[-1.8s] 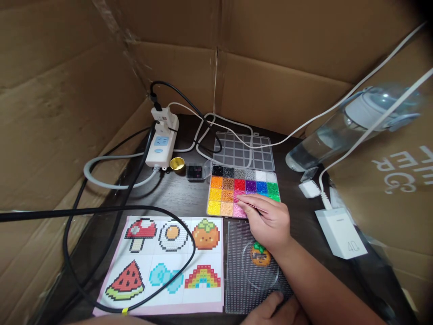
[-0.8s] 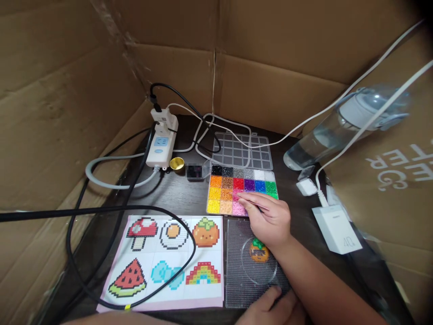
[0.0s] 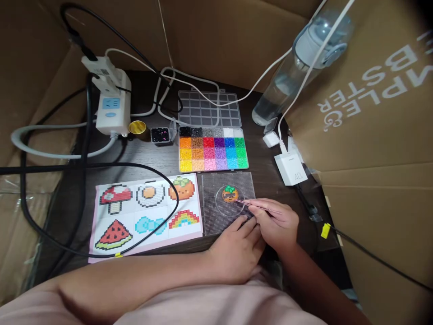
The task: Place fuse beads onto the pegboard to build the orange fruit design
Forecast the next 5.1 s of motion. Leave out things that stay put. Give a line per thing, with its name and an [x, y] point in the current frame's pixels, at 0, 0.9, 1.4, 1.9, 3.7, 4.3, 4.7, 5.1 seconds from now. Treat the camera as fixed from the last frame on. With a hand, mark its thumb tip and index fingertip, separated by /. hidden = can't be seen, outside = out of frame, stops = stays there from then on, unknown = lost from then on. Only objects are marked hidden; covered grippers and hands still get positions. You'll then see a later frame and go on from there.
pink tweezers: [258, 207] [255, 207] [255, 206] [255, 207] [201, 238] [204, 246] [284, 187] [277, 178]
right hand: [252, 203]/[245, 204] [247, 204]/[241, 204] [248, 203]/[241, 203] [247, 203]/[240, 203] [205, 249]/[195, 249] [206, 260]/[195, 257] [284, 186]/[270, 178] [270, 174]/[268, 168]

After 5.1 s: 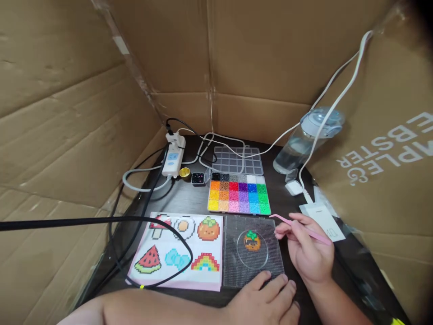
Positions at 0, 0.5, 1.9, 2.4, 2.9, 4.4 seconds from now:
pink tweezers: [302, 228] [252, 192] [240, 197] [241, 197] [251, 196] [279, 254]
right hand: [293, 222]/[291, 216] [245, 192]/[243, 193] [234, 195]/[230, 198] [236, 195]/[231, 197] [241, 195]/[237, 195] [274, 249]/[265, 249]

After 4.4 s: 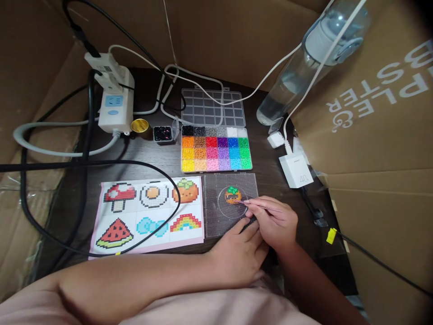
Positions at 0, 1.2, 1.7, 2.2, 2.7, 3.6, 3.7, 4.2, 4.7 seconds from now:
pink tweezers: [257, 207] [260, 205] [264, 182] [214, 148] stops
left hand: [268, 274]/[269, 241] [268, 272]/[269, 241] [270, 273]/[268, 240] [266, 254]/[268, 240] [268, 256]/[270, 241] [266, 254]/[269, 241] stops
right hand: [252, 203]/[244, 204] [251, 202]/[244, 203] [251, 181]/[246, 179] [201, 148]/[203, 152] [202, 150]/[200, 151] [201, 151]/[199, 152] [201, 151]/[199, 153] [201, 149]/[202, 149] [203, 148]/[203, 150]

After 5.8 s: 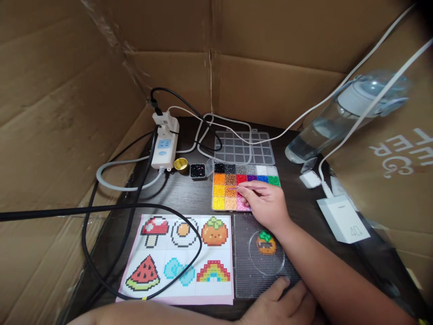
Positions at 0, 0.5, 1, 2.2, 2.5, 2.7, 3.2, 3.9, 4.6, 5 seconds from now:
pink tweezers: [247, 188] [258, 187] [317, 258] [308, 260] [308, 260] [308, 260] [308, 260] [353, 241] [368, 216] [327, 206]
left hand: outside/[323, 315] outside/[320, 311] outside/[324, 312] outside/[323, 317] outside/[322, 317] outside/[321, 316] outside/[321, 316] outside/[325, 313] outside outside/[310, 278]
right hand: [238, 188]/[237, 188] [246, 185]/[244, 186] [303, 252]/[295, 252] [297, 253]/[288, 252] [296, 253]/[288, 252] [296, 253]/[288, 252] [297, 253]/[290, 253] [365, 236]/[354, 238] [379, 218]/[353, 205] [340, 204]/[314, 196]

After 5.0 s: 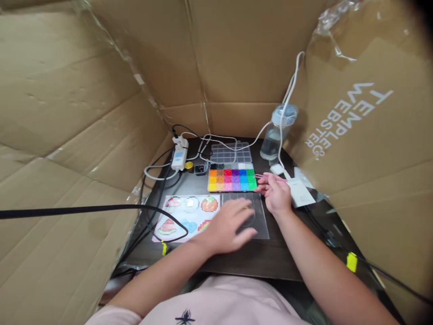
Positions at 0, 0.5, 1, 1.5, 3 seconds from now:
left hand: [254, 232]/[255, 214] [236, 229]/[231, 197] [236, 230]/[232, 199] [234, 233]/[231, 200] [235, 230]/[231, 201]

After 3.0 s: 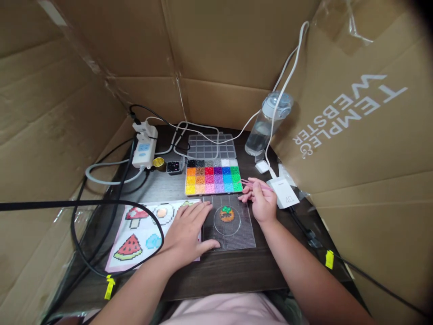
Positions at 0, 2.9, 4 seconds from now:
pink tweezers: [257, 185] [311, 172] [249, 192]
left hand: [218, 242]/[214, 207] outside/[218, 323] [217, 255]/[218, 212]
right hand: [255, 182]/[248, 180] [326, 174]/[294, 163] [246, 186]/[247, 196]

